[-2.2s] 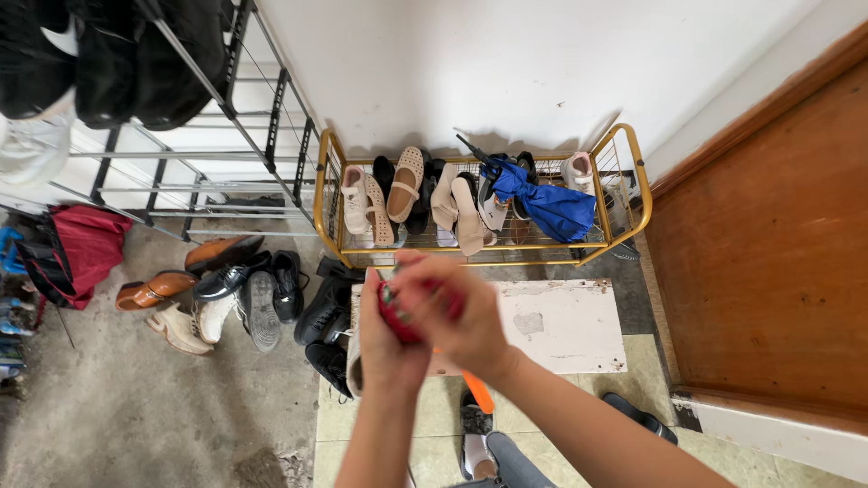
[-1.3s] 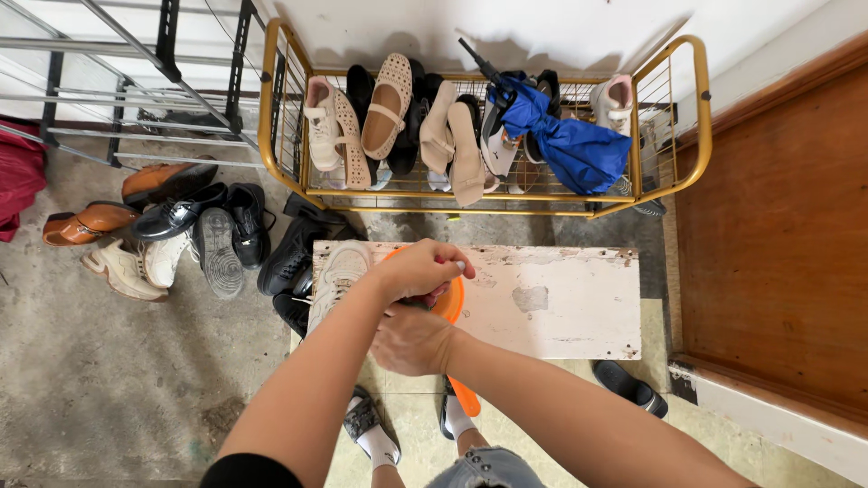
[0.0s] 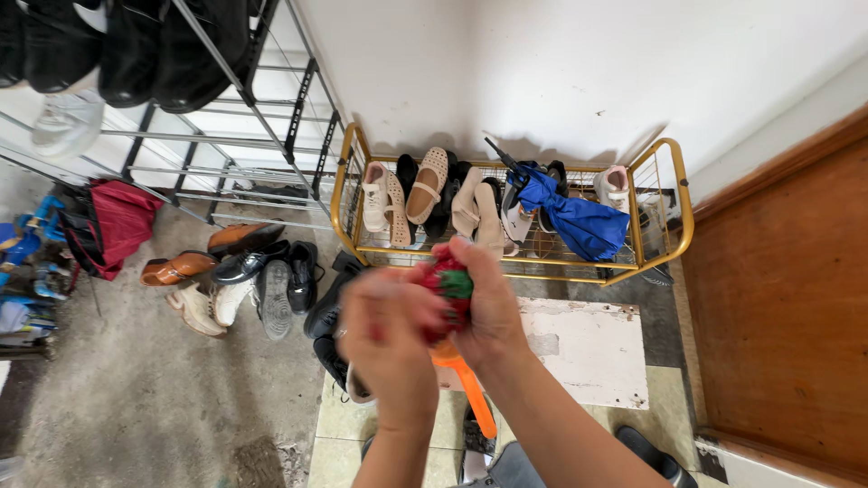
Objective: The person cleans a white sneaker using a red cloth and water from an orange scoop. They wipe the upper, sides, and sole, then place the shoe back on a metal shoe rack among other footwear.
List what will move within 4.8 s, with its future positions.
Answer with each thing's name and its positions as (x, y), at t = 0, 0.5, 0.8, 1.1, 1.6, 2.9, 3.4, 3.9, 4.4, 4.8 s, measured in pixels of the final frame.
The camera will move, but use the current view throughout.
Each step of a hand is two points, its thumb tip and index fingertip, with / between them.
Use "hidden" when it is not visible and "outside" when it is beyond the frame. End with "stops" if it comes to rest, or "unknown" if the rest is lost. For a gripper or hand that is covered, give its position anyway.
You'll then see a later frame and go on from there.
red floral cloth: (439, 294) (441, 336) (444, 338) (460, 333) (440, 304) (427, 276) (416, 295) (440, 259) (357, 252) (276, 194)
white leather sneaker: (357, 380) (357, 380) (357, 380) (357, 380) (357, 380) (357, 380) (338, 330) (129, 345) hidden hidden
left hand: (388, 284)/(397, 279) (491, 265)/(502, 281) (497, 296)/(499, 311) (497, 297)/(496, 308) (431, 266)/(445, 271) (363, 316)/(372, 315) (359, 349)/(375, 348) (328, 325)/(333, 313) (261, 290)/(321, 251) (118, 285)/(206, 227)
right hand: (455, 238)/(446, 251) (381, 419)/(406, 418) (413, 393)/(412, 383) (420, 373)/(410, 357) (458, 369)/(446, 362) (429, 259)/(422, 260) (431, 264)/(423, 268) (457, 220)/(463, 189) (319, 331)/(310, 301) (216, 217)/(210, 163)

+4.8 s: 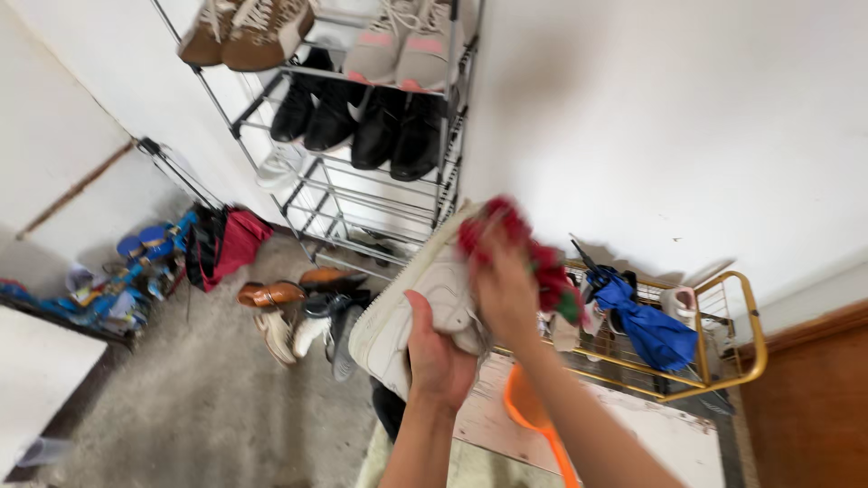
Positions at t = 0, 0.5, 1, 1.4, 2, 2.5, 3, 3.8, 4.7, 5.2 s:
red floral cloth: (522, 255) (486, 255) (444, 234) (444, 213) (365, 168) (335, 150) (365, 159) (343, 245) (351, 213) (276, 150)
white leather sneaker: (418, 301) (369, 277) (369, 240) (340, 234) (266, 204) (223, 172) (242, 175) (284, 175) (282, 189) (262, 127)
left hand: (407, 293)/(461, 266) (348, 272)/(404, 254) (335, 246)/(386, 233) (305, 247)/(353, 228) (252, 196)/(319, 191) (202, 169)/(276, 173) (228, 172)/(287, 170) (233, 172)/(295, 168) (265, 222)/(304, 213) (223, 154)/(273, 145)
right hand: (474, 262)/(480, 226) (427, 261)/(434, 229) (401, 267)/(401, 226) (409, 221)/(402, 182) (348, 193)/(351, 150) (323, 163)/(328, 142) (337, 172)/(354, 140) (316, 308)/(314, 299) (347, 175)/(379, 165) (251, 193)/(258, 152)

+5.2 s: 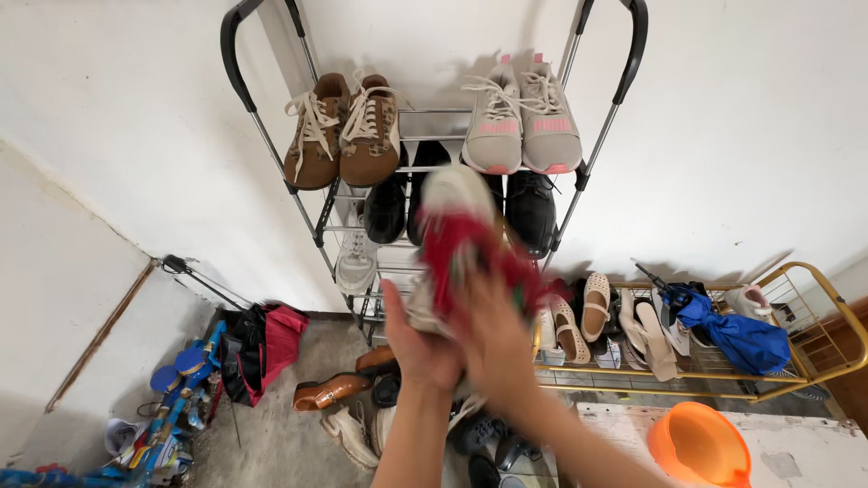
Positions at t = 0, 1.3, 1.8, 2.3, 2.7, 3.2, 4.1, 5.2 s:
red floral cloth: (472, 264) (458, 317) (489, 266) (451, 268) (386, 319) (394, 289) (554, 268) (469, 283)
white leather sneaker: (445, 244) (408, 276) (446, 336) (417, 327) (405, 278) (387, 336) (446, 323) (448, 306)
left hand: (384, 280)/(437, 257) (353, 291)/(417, 260) (371, 328)/(440, 313) (344, 310)/(411, 296) (336, 305)/(389, 290) (331, 320)/(383, 302) (366, 313)/(436, 301) (400, 309)/(454, 287)
right hand: (454, 316)/(453, 272) (444, 374)/(449, 325) (486, 238)/(491, 243) (453, 232)/(454, 186) (389, 357)/(386, 323) (389, 303)/(403, 268) (554, 224)/(546, 207) (472, 325)/(476, 288)

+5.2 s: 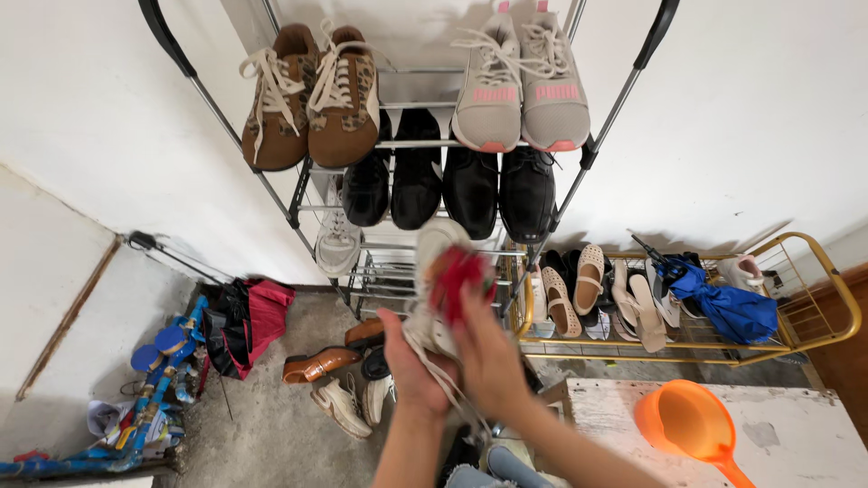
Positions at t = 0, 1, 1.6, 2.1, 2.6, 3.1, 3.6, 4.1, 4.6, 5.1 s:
red floral cloth: (458, 281) (479, 253) (489, 275) (460, 269) (435, 306) (469, 278) (475, 272) (464, 251) (443, 263) (422, 276)
white leather sneaker: (434, 305) (442, 330) (423, 319) (414, 320) (382, 321) (387, 329) (389, 320) (381, 305) (374, 323) (371, 375)
left hand: (381, 310)/(441, 283) (384, 320)/(451, 301) (402, 322)/(442, 314) (341, 315)/(414, 295) (360, 313)/(414, 291) (436, 342)/(439, 313) (437, 329)/(449, 315) (426, 306)/(457, 308) (436, 316)/(446, 338) (440, 358)/(451, 337)
right hand: (461, 328)/(466, 286) (463, 266)/(492, 232) (467, 237)/(508, 209) (460, 268)/(468, 243) (434, 292)/(457, 246) (453, 270)/(453, 276) (458, 269)/(464, 268) (444, 284)/(441, 254) (444, 310)/(432, 275) (446, 308)/(435, 273)

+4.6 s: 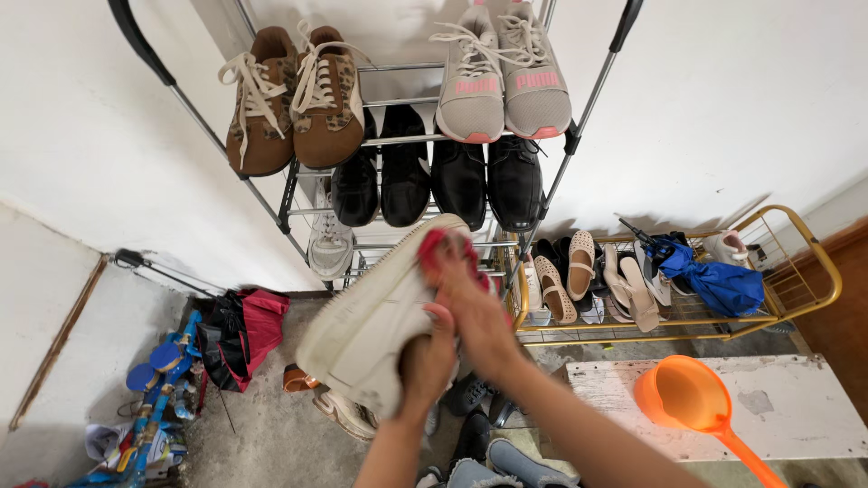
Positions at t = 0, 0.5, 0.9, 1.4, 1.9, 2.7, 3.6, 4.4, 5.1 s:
red floral cloth: (446, 255) (426, 269) (377, 282) (364, 369) (403, 276) (397, 256) (467, 287) (630, 372) (592, 405)
white leather sneaker: (380, 319) (381, 368) (351, 394) (341, 348) (352, 357) (334, 329) (392, 327) (494, 356) (487, 356)
left hand: (442, 308)/(451, 330) (450, 347)/(458, 327) (415, 371)/(411, 335) (265, 389)/(331, 325) (346, 347)/(387, 314) (381, 331)/(401, 303) (395, 312)/(439, 298) (463, 333)/(487, 335) (480, 312)/(501, 336)
right hand: (450, 300)/(436, 268) (451, 298)/(438, 266) (400, 314)/(378, 289) (383, 426)/(355, 387) (396, 308)/(409, 289) (395, 290)/(401, 283) (452, 313)/(460, 295) (639, 355)/(643, 351) (524, 399)/(495, 310)

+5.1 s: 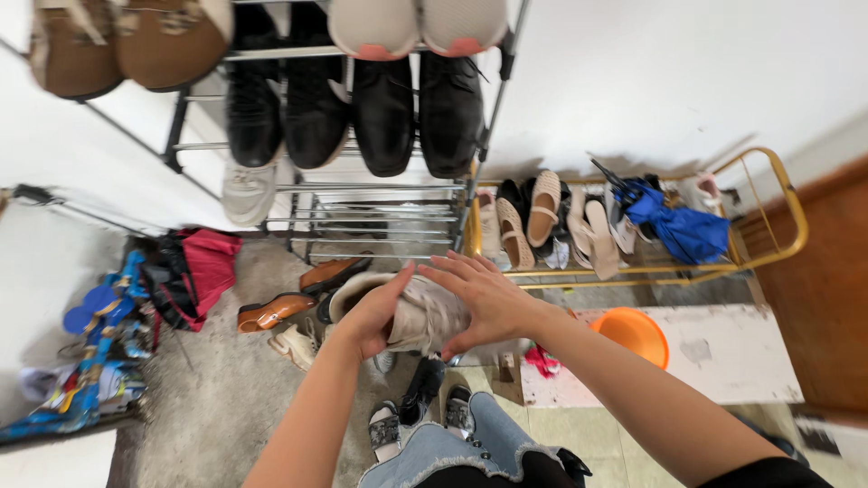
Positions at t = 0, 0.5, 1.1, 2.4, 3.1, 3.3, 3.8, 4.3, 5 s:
white leather sneaker: (414, 312) (416, 289) (322, 89) (257, 68) (300, 76) (281, 52) (265, 39) (282, 47) (245, 25)
left hand: (409, 265)/(436, 287) (386, 212)/(380, 209) (311, 127)/(286, 81) (177, 76)/(216, 93) (282, 49)/(260, 22) (277, 17)/outside outside outside outside
right hand: (448, 358)/(420, 264) (414, 302)/(415, 215) (316, 103)/(367, 38) (298, 65)/(317, 45) outside outside outside outside (318, 11)/outside

